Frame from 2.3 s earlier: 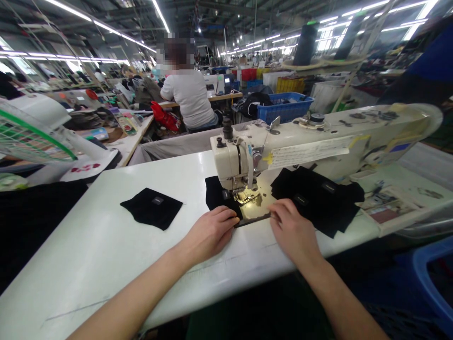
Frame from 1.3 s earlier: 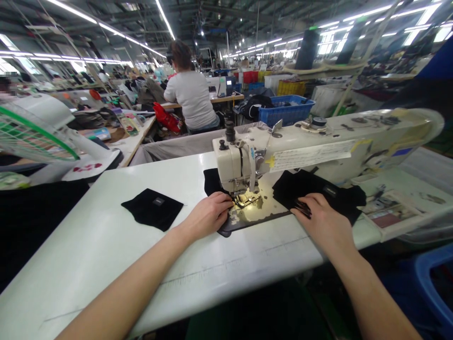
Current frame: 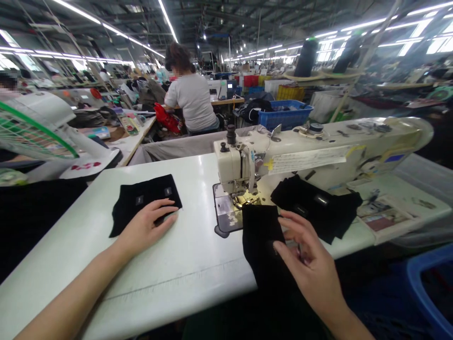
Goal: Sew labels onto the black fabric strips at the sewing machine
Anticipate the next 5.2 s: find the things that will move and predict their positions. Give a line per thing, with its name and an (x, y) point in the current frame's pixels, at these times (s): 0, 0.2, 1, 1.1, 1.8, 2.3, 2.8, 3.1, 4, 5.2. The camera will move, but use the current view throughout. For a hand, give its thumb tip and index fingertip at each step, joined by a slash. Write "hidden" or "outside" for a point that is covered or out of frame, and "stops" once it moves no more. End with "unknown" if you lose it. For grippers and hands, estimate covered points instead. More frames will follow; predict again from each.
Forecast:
black labeled fabric strip: (163, 193) (152, 201) stops
black labeled fabric strip: (265, 244) (245, 256) (233, 261) (233, 260) (229, 250) (230, 250) (229, 248) (231, 245) (226, 231) (222, 204)
black labeled fabric strip: (130, 207) (115, 211) stops
small metal thread snips: hidden hidden (276, 295) (274, 292) (268, 297) (266, 297) (258, 290) (263, 297) (260, 285) (247, 240)
left hand: (180, 216)/(182, 212) (207, 217)/(210, 215) (233, 211)/(232, 215) (234, 210)/(233, 210) (233, 211)/(235, 210) (233, 210)/(236, 208) (232, 208)/(235, 206) (233, 225)/(239, 222) (240, 277)/(249, 264) (235, 240)/(242, 232)
right hand: (279, 242)/(276, 225) (263, 256)/(261, 228) (257, 282)/(253, 273) (255, 285)/(253, 284) (263, 282)/(249, 275) (264, 281)/(250, 275) (265, 279)/(248, 275) (270, 285)/(247, 270) (271, 280)/(245, 262) (251, 233)/(239, 229)

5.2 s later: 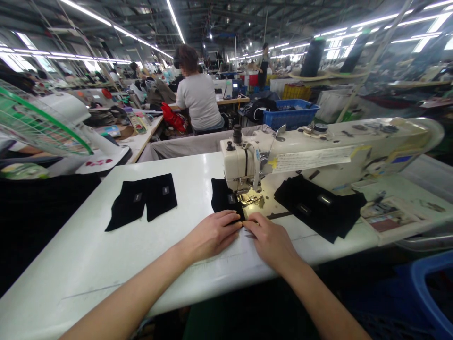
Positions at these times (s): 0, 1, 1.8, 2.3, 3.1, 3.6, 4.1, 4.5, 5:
black labeled fabric strip: (226, 200) (220, 187) (218, 182) (217, 182) (163, 191) stops
black labeled fabric strip: hidden (317, 204) (316, 200) (309, 198) (304, 245) (249, 248) (252, 246) (232, 259) (234, 252)
small metal thread snips: (250, 235) hidden hidden hidden hidden hidden (288, 259) (275, 300) (271, 293)
left hand: (239, 234)/(246, 227) (234, 211)/(240, 208) (234, 205)/(239, 203) (227, 206)/(234, 199) (205, 201)/(207, 212) (240, 222)/(242, 217) (240, 212)/(229, 215) (237, 210)/(230, 217) (238, 212)/(234, 216)
right hand: (254, 229)/(242, 225) (291, 218)/(284, 213) (301, 214)/(301, 206) (310, 200)/(311, 195) (320, 232)/(314, 236) (271, 272)/(262, 237) (266, 257)/(262, 262) (256, 285)/(252, 278) (264, 285)/(247, 275)

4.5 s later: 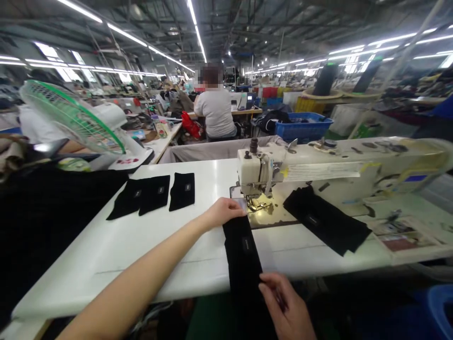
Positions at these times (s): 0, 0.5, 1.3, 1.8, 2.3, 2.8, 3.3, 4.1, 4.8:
black labeled fabric strip: (243, 255) (244, 250) (244, 240) (244, 238) (243, 238) (242, 227) (243, 225) (242, 213) (240, 202)
small metal thread snips: (280, 299) (277, 292) (271, 280) (269, 280) (267, 279) (270, 289) (268, 282) (264, 260) (260, 239)
left hand: (249, 212)/(241, 218) (248, 214)/(245, 218) (248, 213)/(250, 209) (248, 212)/(251, 208) (247, 212)/(250, 208) (252, 249)/(256, 251) (251, 273)/(261, 267) (253, 255)/(259, 249) (249, 237)/(255, 232)
right hand: (263, 282)/(259, 277) (271, 285)/(255, 273) (268, 268)/(258, 265) (266, 267)/(256, 265) (269, 267)/(256, 266) (275, 277)/(257, 262) (273, 274)/(255, 261) (267, 254)/(254, 247) (261, 234)/(252, 229)

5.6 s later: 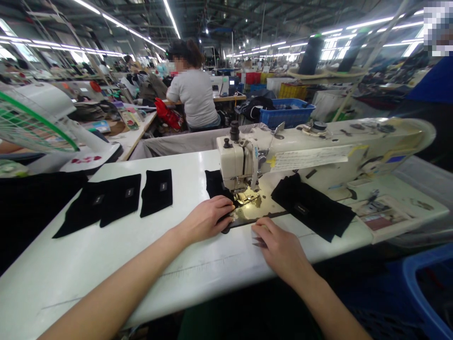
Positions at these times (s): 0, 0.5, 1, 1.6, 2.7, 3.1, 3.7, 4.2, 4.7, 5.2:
black labeled fabric strip: (218, 191) (214, 186) (212, 186) (207, 185) (189, 292) (178, 294) (173, 255) (181, 246) (161, 204) (149, 180)
black labeled fabric strip: hidden hidden hidden hidden hidden hidden hidden (311, 213) (311, 213) (310, 200)
small metal thread snips: (258, 242) (262, 242) (272, 245) (272, 245) (211, 225) (215, 222) (219, 231) (226, 239) (260, 254) hidden
left hand: (233, 218)/(237, 212) (232, 209)/(235, 205) (231, 210)/(235, 206) (229, 209)/(233, 202) (205, 243)/(206, 230) (195, 249)/(198, 238) (183, 219)/(185, 220) (187, 222)/(187, 219) unknown
right hand: (266, 240)/(253, 232) (271, 241)/(256, 233) (277, 242)/(262, 234) (274, 242)/(262, 234) (206, 231)/(206, 228) (203, 226)/(206, 230) (214, 217)/(211, 223) (212, 254)/(210, 243) (240, 256)/(237, 247) (301, 215)/(298, 209)

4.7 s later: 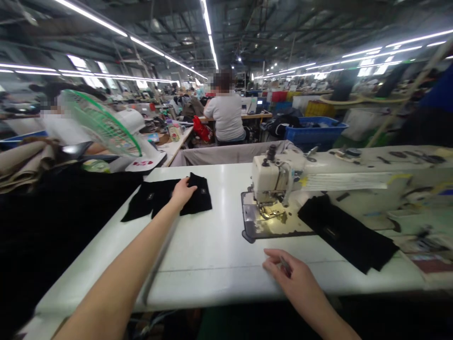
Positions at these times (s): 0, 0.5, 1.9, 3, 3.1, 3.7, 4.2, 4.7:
black labeled fabric strip: (202, 204) (190, 183) (193, 189) stops
black labeled fabric strip: (341, 233) (340, 221) (317, 262) (348, 292) (321, 277) (260, 263) (258, 255) (257, 250)
small metal thread snips: (285, 265) hidden hidden (402, 304) (369, 290) (306, 296) (299, 294) (294, 299)
right hand: (265, 263)/(261, 255) (328, 235)/(325, 229) (348, 275)/(336, 270) (358, 286)/(345, 277) (333, 282)/(324, 281) (283, 291)/(281, 302) (281, 284)/(274, 280) (286, 281)/(273, 274)

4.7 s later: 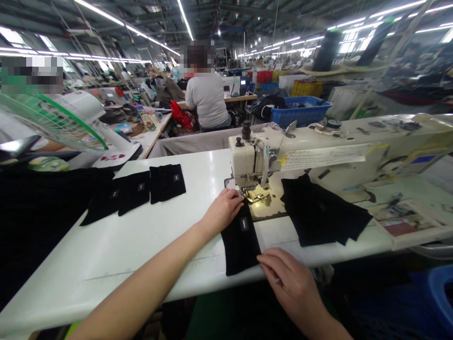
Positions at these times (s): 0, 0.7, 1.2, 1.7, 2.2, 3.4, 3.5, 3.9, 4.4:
black labeled fabric strip: (240, 238) (240, 236) (240, 234) (238, 223) (237, 218) (231, 190) (230, 189) (227, 183) (227, 181)
small metal thread snips: (277, 280) (276, 279) (269, 275) (273, 287) hidden hidden hidden (318, 220) (329, 215)
left hand: (242, 203)/(245, 203) (242, 202)/(246, 202) (242, 201)/(244, 201) (247, 249)/(254, 249) (252, 270)/(258, 258) (245, 221)/(249, 215) (245, 218)/(248, 213) (243, 208)/(246, 204) (242, 204)/(246, 201)
right hand: (270, 264)/(256, 259) (268, 264)/(257, 261) (266, 262)/(256, 261) (278, 275)/(257, 259) (275, 267)/(253, 252) (270, 219)/(261, 212) (280, 215)/(275, 210) (309, 215)/(317, 213) (313, 211)/(319, 215)

